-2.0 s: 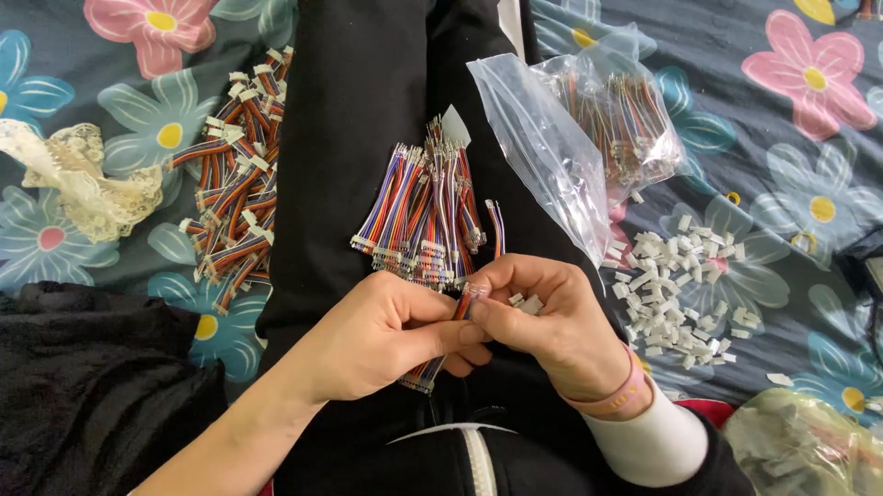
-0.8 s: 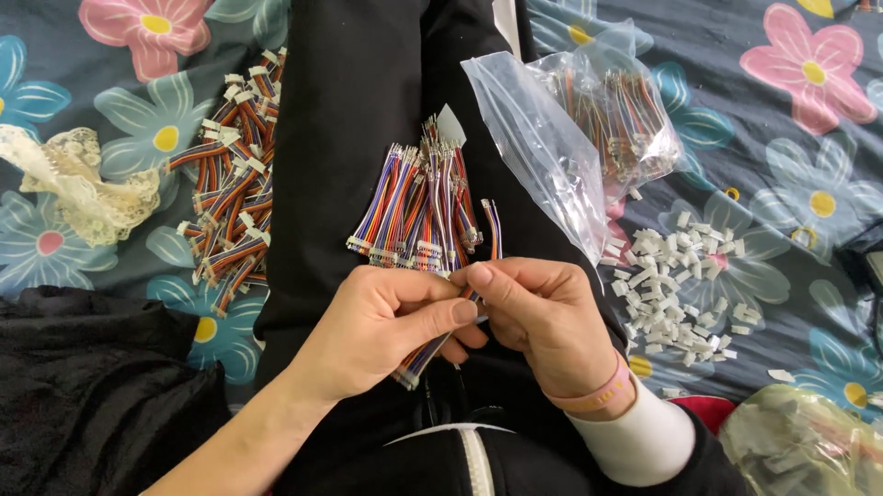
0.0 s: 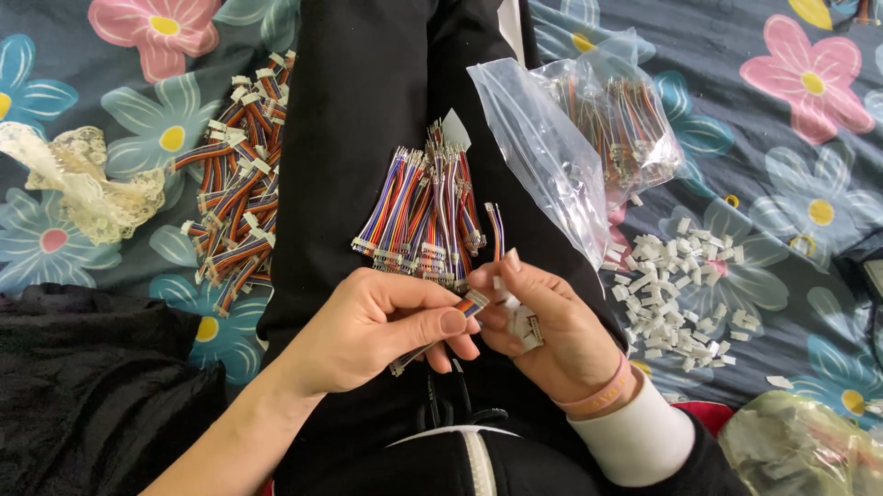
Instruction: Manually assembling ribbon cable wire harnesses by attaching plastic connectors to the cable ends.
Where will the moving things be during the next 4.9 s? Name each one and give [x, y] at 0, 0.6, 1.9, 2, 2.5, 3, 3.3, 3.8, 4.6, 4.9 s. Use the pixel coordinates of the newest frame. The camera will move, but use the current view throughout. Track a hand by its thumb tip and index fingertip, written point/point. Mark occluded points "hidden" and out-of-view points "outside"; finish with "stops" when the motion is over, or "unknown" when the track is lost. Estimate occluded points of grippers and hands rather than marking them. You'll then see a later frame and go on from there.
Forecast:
multicolored ribbon cable: [436, 332] [440, 339] [412, 332] [413, 333] [423, 320] [432, 315] [428, 307] [437, 305] [453, 288] [440, 279]
handful of white plastic connectors: [521, 317] [520, 315] [540, 327] [541, 328] [525, 306] [526, 307] [519, 307] [520, 306] [530, 302] [535, 298]
white plastic connector: [499, 285] [477, 299] [478, 321] [477, 321] [471, 302] [472, 303] [470, 295] [474, 291] [482, 283] [464, 284]
left hand: [465, 322]/[472, 342] [474, 332]/[479, 348] [456, 332]/[445, 352] [460, 335]/[435, 360] [464, 326]/[441, 351] [450, 317]/[450, 347] [452, 301]/[419, 334] [457, 292]/[414, 319] [468, 279]/[459, 287] [446, 280]/[436, 285]
right hand: [510, 260]/[475, 283] [479, 299]/[465, 283] [489, 325]/[473, 313] [488, 318]/[472, 314] [472, 305]/[470, 297] [474, 303]/[470, 299] [470, 301]/[464, 294] [473, 297]/[469, 294] [487, 287]/[479, 277] [491, 287]/[477, 280]

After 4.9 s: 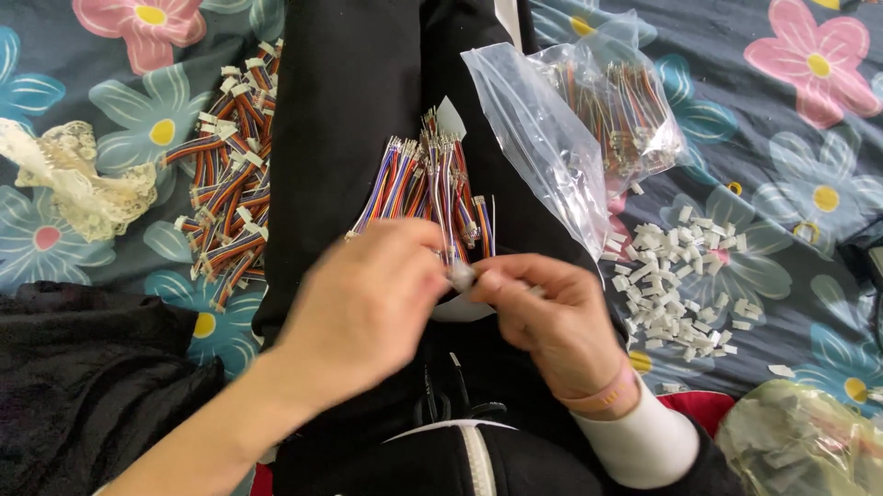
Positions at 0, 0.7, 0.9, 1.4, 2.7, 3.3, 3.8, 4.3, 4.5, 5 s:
multicolored ribbon cable: [487, 234] [474, 262] [475, 262] [463, 331] [436, 314] [431, 326] [425, 324] [427, 320] stops
handful of white plastic connectors: [533, 291] [557, 314] [541, 317] hidden [530, 314] [523, 306] stops
white plastic connector: hidden hidden hidden hidden [505, 287] [476, 305] [482, 310] [477, 312] [474, 313] [470, 306]
left hand: [440, 274]/[431, 278] [493, 293]/[513, 288] [501, 293]/[515, 271] [497, 309]/[522, 316] [469, 305]/[484, 314] [474, 336]/[472, 352] [461, 329]/[453, 354] [461, 320]/[445, 348] [462, 324]/[444, 345] [457, 320]/[443, 339]
right hand: [487, 280]/[474, 272] [495, 300]/[497, 314] [489, 305]/[490, 321] [520, 279]/[487, 274] [491, 296]/[473, 282] [482, 318]/[462, 307] [488, 316]/[470, 306] [485, 316]/[469, 302] [483, 314]/[468, 302] [476, 306]/[469, 298]

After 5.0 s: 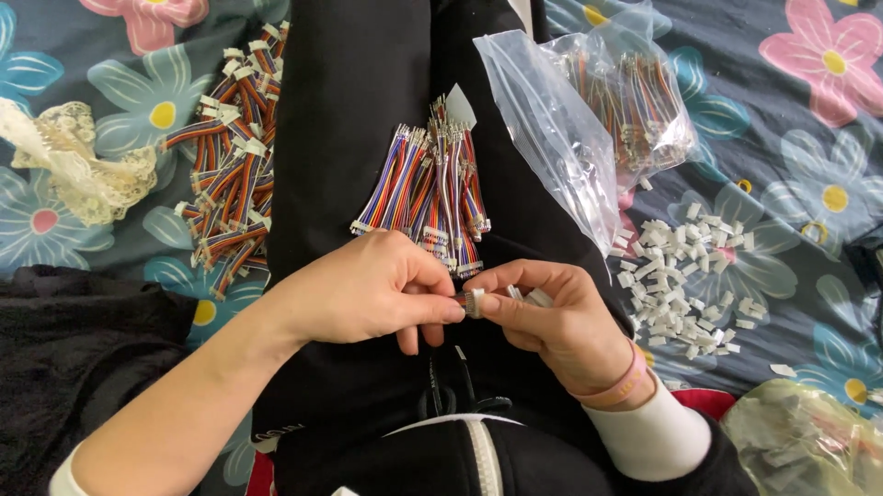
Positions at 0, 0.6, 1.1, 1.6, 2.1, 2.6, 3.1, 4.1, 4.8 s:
multicolored ribbon cable: [430, 309] [435, 293] [435, 286] [260, 208] hidden hidden hidden hidden hidden
multicolored ribbon cable: hidden hidden hidden [375, 185] [375, 178] [453, 260] [434, 257] [435, 282] [433, 314]
handful of white plastic connectors: [531, 296] [534, 293] [523, 293] [540, 300] [522, 317] [502, 336] [499, 318] [523, 296] [516, 327]
white plastic connector: [473, 302] [478, 286] [471, 282] [294, 197] hidden hidden hidden hidden hidden
left hand: [460, 316]/[445, 334] [457, 306]/[429, 328] [452, 284]/[419, 314] [280, 217]/[290, 224] [362, 210]/[354, 226] [456, 271]/[469, 290] [436, 242]/[470, 242] [462, 271]/[477, 286] [461, 299]/[476, 313]
right hand: [479, 302]/[472, 293] [480, 289]/[472, 280] [473, 287]/[466, 278] [514, 244]/[492, 251] [491, 259]/[465, 257] [466, 292]/[422, 314] [448, 302]/[471, 354] [506, 247]/[484, 231] [477, 310]/[463, 276]

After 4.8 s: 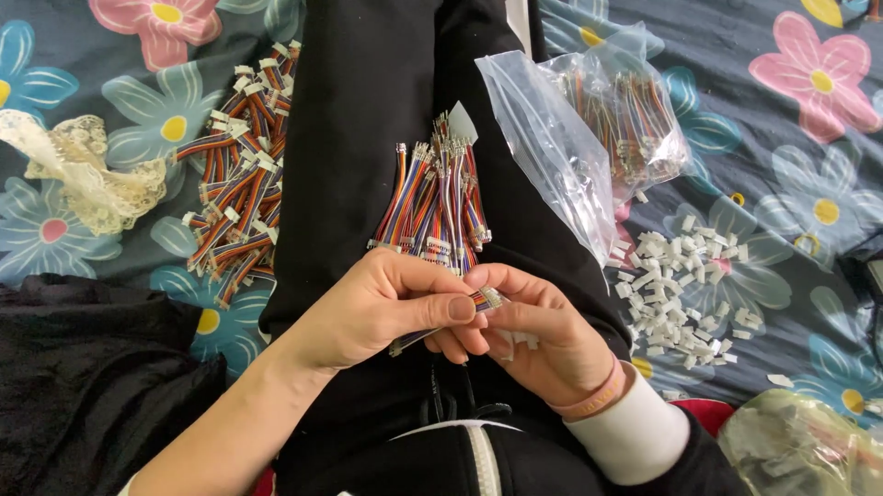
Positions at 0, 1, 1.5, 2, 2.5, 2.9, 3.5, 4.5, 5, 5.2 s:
multicolored ribbon cable: [441, 321] [439, 334] [427, 323] [429, 324] [430, 322] [435, 310] stops
handful of white plastic connectors: [521, 335] [530, 316] [534, 307] [538, 310] [535, 308] [529, 309] [533, 305] [520, 301] stops
white plastic connector: hidden [472, 299] [483, 310] [482, 319] [480, 316] [476, 303] [482, 295] [473, 300] stops
left hand: [469, 306]/[484, 321] [474, 330]/[471, 351] [462, 322]/[457, 339] [464, 324]/[456, 343] [466, 329]/[452, 342] [467, 311]/[455, 333] [468, 325]/[453, 346] [444, 287]/[427, 313] [444, 288]/[413, 312] [447, 294]/[429, 307]
right hand: [484, 318]/[470, 285] [482, 308]/[455, 303] [492, 311]/[474, 306] [491, 320]/[473, 314] [488, 315]/[475, 310] [477, 307]/[472, 302] [482, 301]/[476, 295] [474, 303]/[470, 300] stops

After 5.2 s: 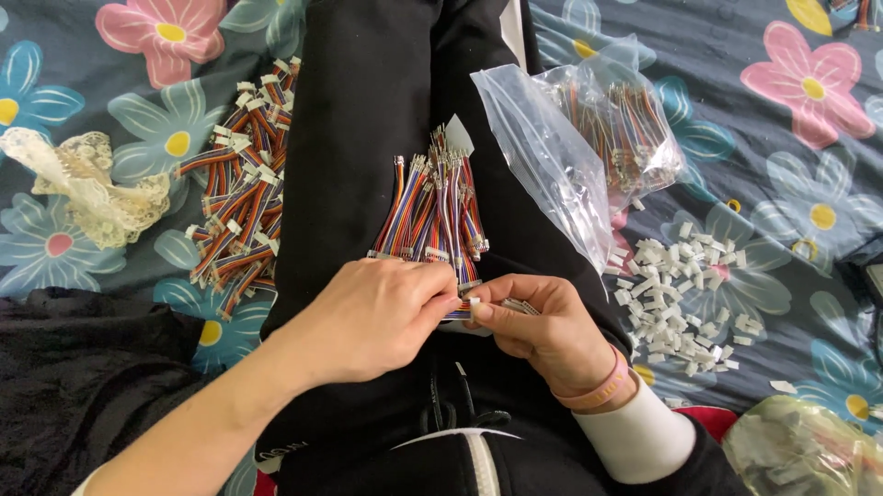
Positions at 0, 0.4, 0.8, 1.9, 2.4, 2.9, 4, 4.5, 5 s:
multicolored ribbon cable: hidden [393, 208] [393, 208] [428, 271] [471, 349] [450, 328] [446, 340] [422, 333] [433, 325]
handful of white plastic connectors: [519, 307] [516, 306] [525, 326] [496, 321] [539, 291] hidden [526, 311] stops
left hand: [448, 299]/[431, 313] [438, 294]/[431, 310] [331, 224]/[322, 225] [442, 271]/[467, 266] [500, 334]/[513, 347] [494, 300]/[494, 325] [484, 338]/[481, 361] [476, 330]/[465, 356] [474, 332]/[458, 350]
right hand: [474, 309]/[472, 307] [474, 306]/[469, 305] [488, 278]/[466, 291] [444, 320]/[448, 336] [476, 284]/[473, 302] [496, 267]/[470, 276] [486, 315]/[471, 312] [501, 316]/[473, 304] [495, 311]/[474, 300]

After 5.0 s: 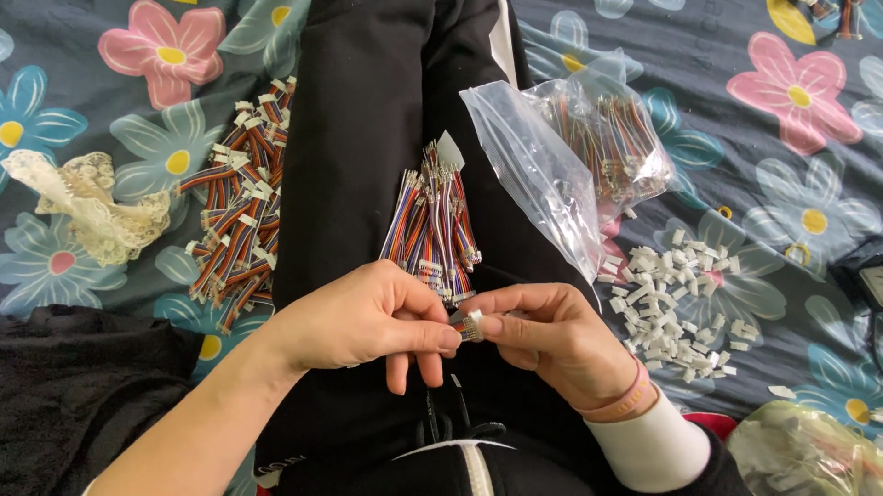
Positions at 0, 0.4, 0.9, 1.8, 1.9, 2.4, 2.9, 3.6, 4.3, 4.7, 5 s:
multicolored ribbon cable: [421, 340] [422, 339] [430, 315] [427, 311] [417, 311] hidden hidden hidden hidden hidden hidden
multicolored ribbon cable: hidden hidden hidden hidden hidden [400, 220] [452, 260] [435, 283] [452, 309] [433, 303] [412, 301]
handful of white plastic connectors: [516, 321] [517, 320] [514, 316] [500, 315] [501, 319] [521, 326] hidden hidden hidden [518, 321] hidden
white plastic connector: [475, 324] [471, 330] [466, 310] [456, 306] [445, 303] hidden hidden hidden hidden hidden hidden
left hand: [461, 347]/[446, 364] [456, 344]/[444, 361] [464, 327]/[440, 354] [441, 314]/[418, 350] [433, 318]/[414, 353] [410, 260]/[373, 275] [443, 277]/[422, 316] [446, 282]/[475, 285] [474, 305]/[439, 343] [457, 304]/[473, 314] [434, 301]/[444, 312]
right hand: [483, 325]/[463, 314] [479, 329]/[465, 323] [468, 314]/[462, 306] [459, 312]/[451, 303] [455, 314]/[446, 302] [494, 273]/[475, 271] [458, 303]/[456, 326] [437, 336]/[454, 381] [491, 272]/[485, 288] [495, 285]/[474, 259] [481, 307]/[474, 322]

